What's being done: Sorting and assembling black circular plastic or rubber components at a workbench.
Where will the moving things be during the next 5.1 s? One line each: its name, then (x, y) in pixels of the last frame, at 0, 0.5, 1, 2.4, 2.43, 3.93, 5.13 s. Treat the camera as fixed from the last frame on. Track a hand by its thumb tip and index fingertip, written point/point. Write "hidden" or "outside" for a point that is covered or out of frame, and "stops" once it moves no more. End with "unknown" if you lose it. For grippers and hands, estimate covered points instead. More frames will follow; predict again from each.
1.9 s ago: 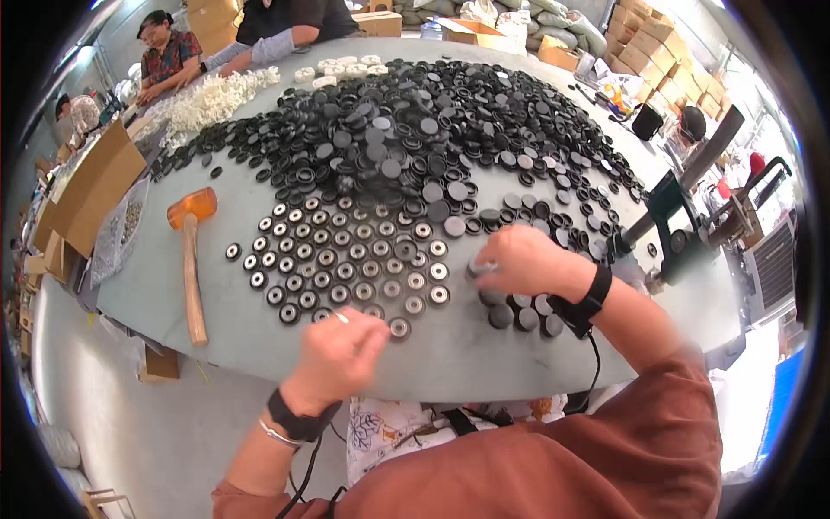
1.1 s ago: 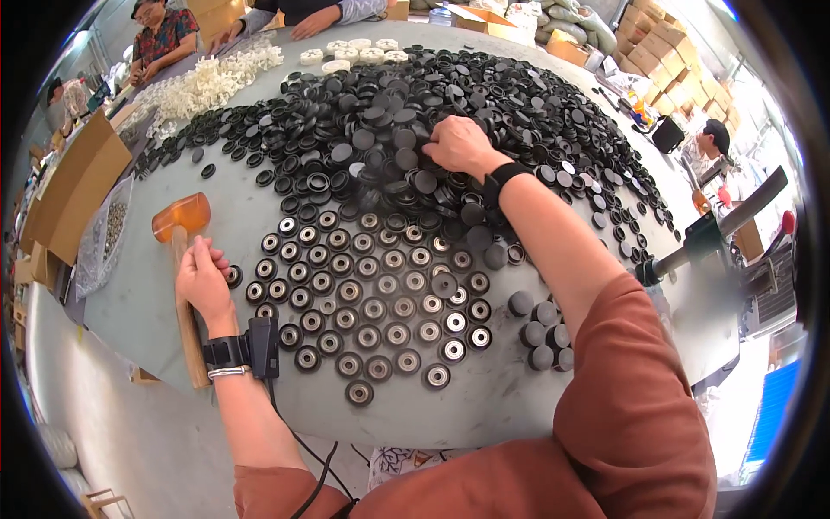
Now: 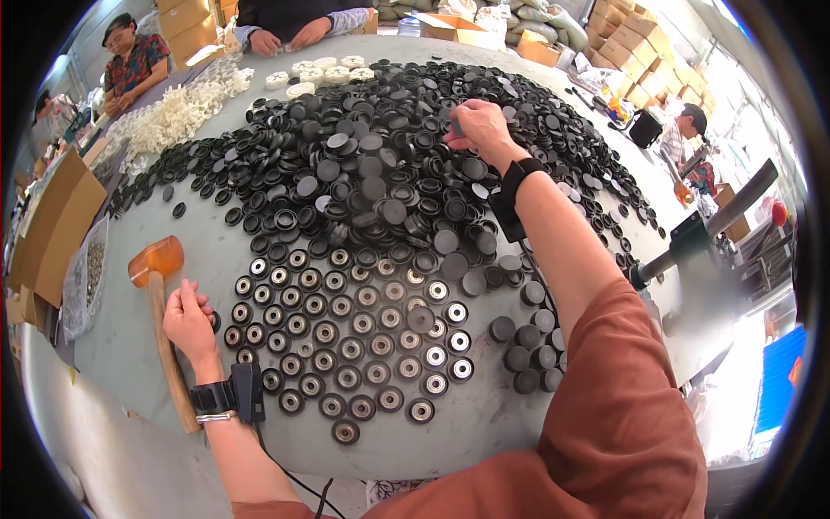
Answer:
black round cap: hidden hidden hidden (454, 323) (453, 324) (456, 346) (462, 348)
left hand: (183, 282)/(199, 286) (184, 283)/(198, 287) (183, 281)/(197, 286) (183, 269)/(194, 272) stops
right hand: (456, 109)/(449, 118) (419, 140)/(403, 130) (441, 125)/(447, 134) (477, 329)/(472, 321) (479, 330)/(472, 322) (468, 319)/(474, 324) (504, 338)/(481, 312)

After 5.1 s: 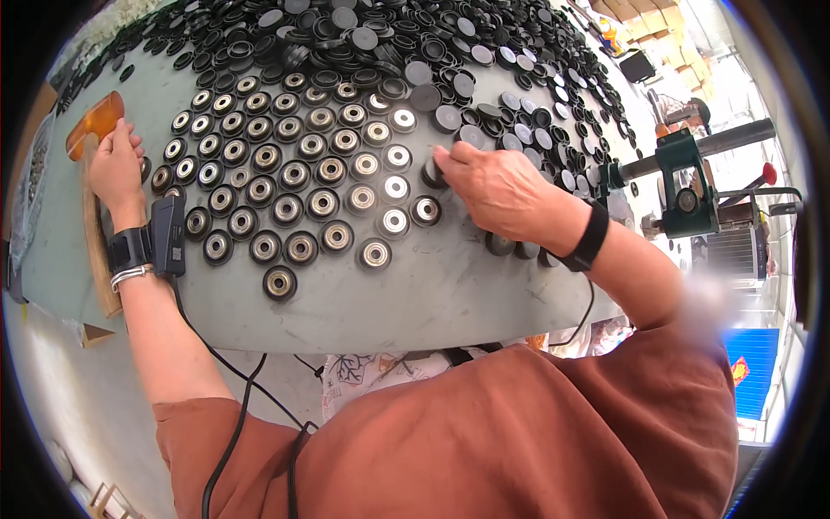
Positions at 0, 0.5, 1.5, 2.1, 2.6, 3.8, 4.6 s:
black round cap: (434, 171) (432, 190) (432, 190) (432, 190) (432, 190) (432, 190) hidden
black round cap: hidden (452, 138) (407, 153) (403, 155) (400, 158) (447, 168) (473, 141)
right hand: (477, 188)/(452, 156) (447, 150)/(434, 132) (409, 148)/(422, 144) (411, 159)/(411, 146) (415, 166)/(407, 142) (457, 183)/(452, 155) (482, 170)/(481, 145)

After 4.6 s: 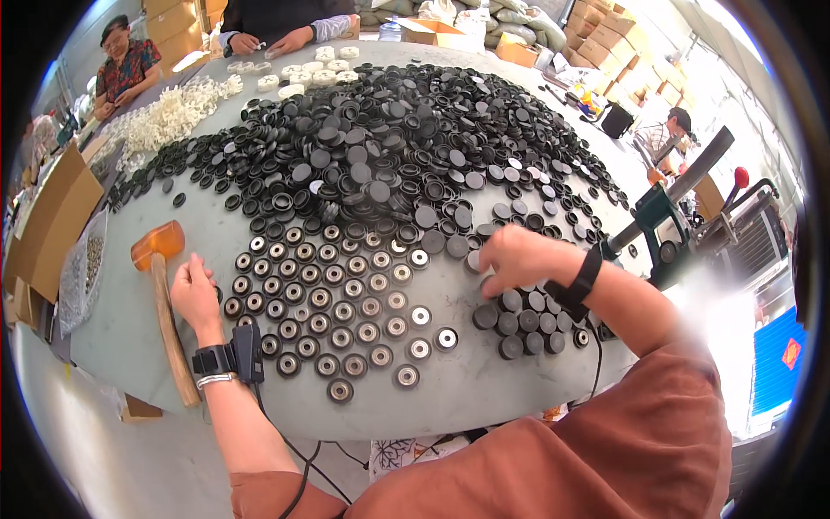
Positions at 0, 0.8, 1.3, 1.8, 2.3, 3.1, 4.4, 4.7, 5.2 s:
black round cap: hidden (430, 161) (417, 250) (417, 241) (456, 289) (462, 283) (454, 286) (470, 288) (493, 283)
right hand: (485, 285)/(483, 264) (434, 168)/(433, 156) (437, 263)/(427, 255) (440, 257)/(426, 250) (471, 269)/(462, 260) (466, 304)/(463, 275) (458, 292)/(482, 278) (470, 301)/(460, 284) (485, 152)/(490, 148)

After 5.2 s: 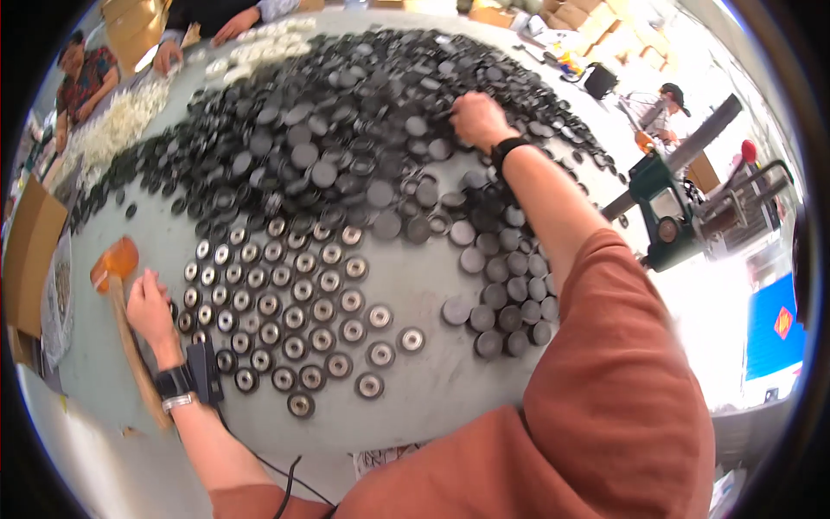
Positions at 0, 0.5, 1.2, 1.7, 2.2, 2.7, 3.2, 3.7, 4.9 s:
black round cap: hidden (366, 217) (381, 245) (383, 249) (441, 264) stops
right hand: (456, 115)/(462, 110) (375, 226)/(374, 218) (398, 246)/(390, 234) (404, 269)/(392, 254) (326, 222)/(331, 201) (343, 222)/(326, 217) (344, 207)/(339, 201) (349, 157)/(337, 140) (462, 162)/(460, 157)

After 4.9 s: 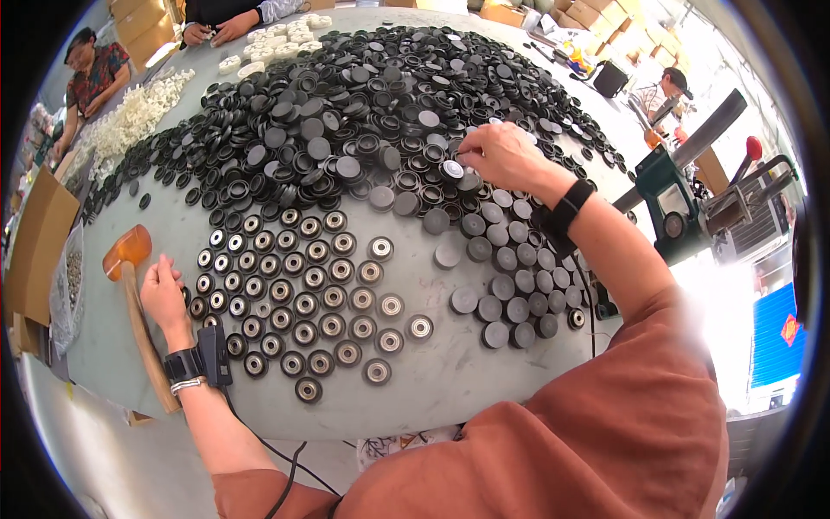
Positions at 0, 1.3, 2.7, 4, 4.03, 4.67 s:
black round cap: hidden (409, 111) (384, 244) (425, 244) stops
right hand: (468, 158)/(466, 153) (412, 143)/(421, 133) (379, 236)/(394, 232) (444, 102)/(446, 105) (437, 107)/(438, 108) (466, 121)/(462, 118)

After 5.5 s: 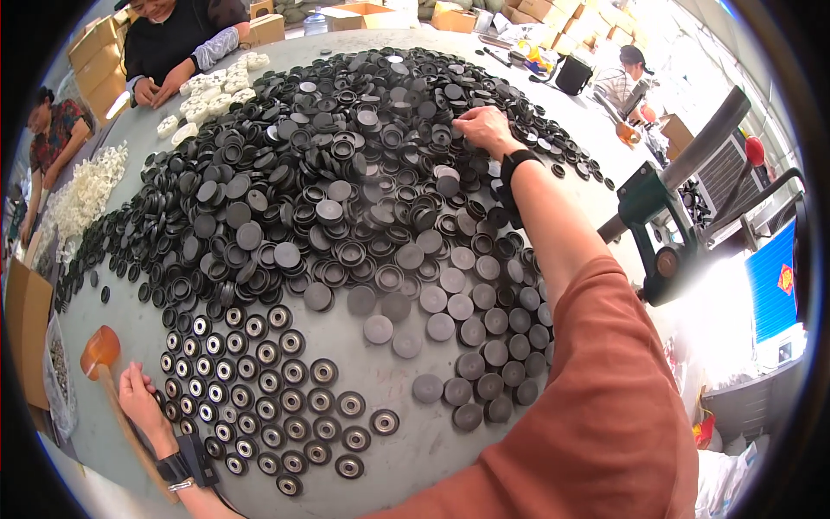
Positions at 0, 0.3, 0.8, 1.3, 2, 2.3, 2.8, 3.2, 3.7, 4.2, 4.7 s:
handful of black caps: hidden hidden (426, 132) (490, 113) (505, 143) (494, 142) (471, 142) (452, 142) (531, 152) (499, 193) (446, 259)
left hand: (130, 364)/(141, 368) (131, 365)/(141, 368) (131, 365)/(140, 368) (131, 363)/(140, 365) (130, 364)/(139, 364) (129, 365)/(138, 365) (129, 364)/(137, 365) (128, 364)/(137, 365) (127, 358)/(136, 359) (99, 391)/(105, 384) (326, 445)/(389, 438)
right hand: (454, 124)/(458, 125) (441, 142)/(450, 133) (433, 139)/(424, 125) (470, 92)/(472, 101) (499, 133)/(501, 138) (481, 151)/(475, 149) (463, 130)/(478, 133) (434, 156)/(458, 160) (512, 121)/(514, 135) (490, 198)/(491, 192) (445, 284)/(434, 266)

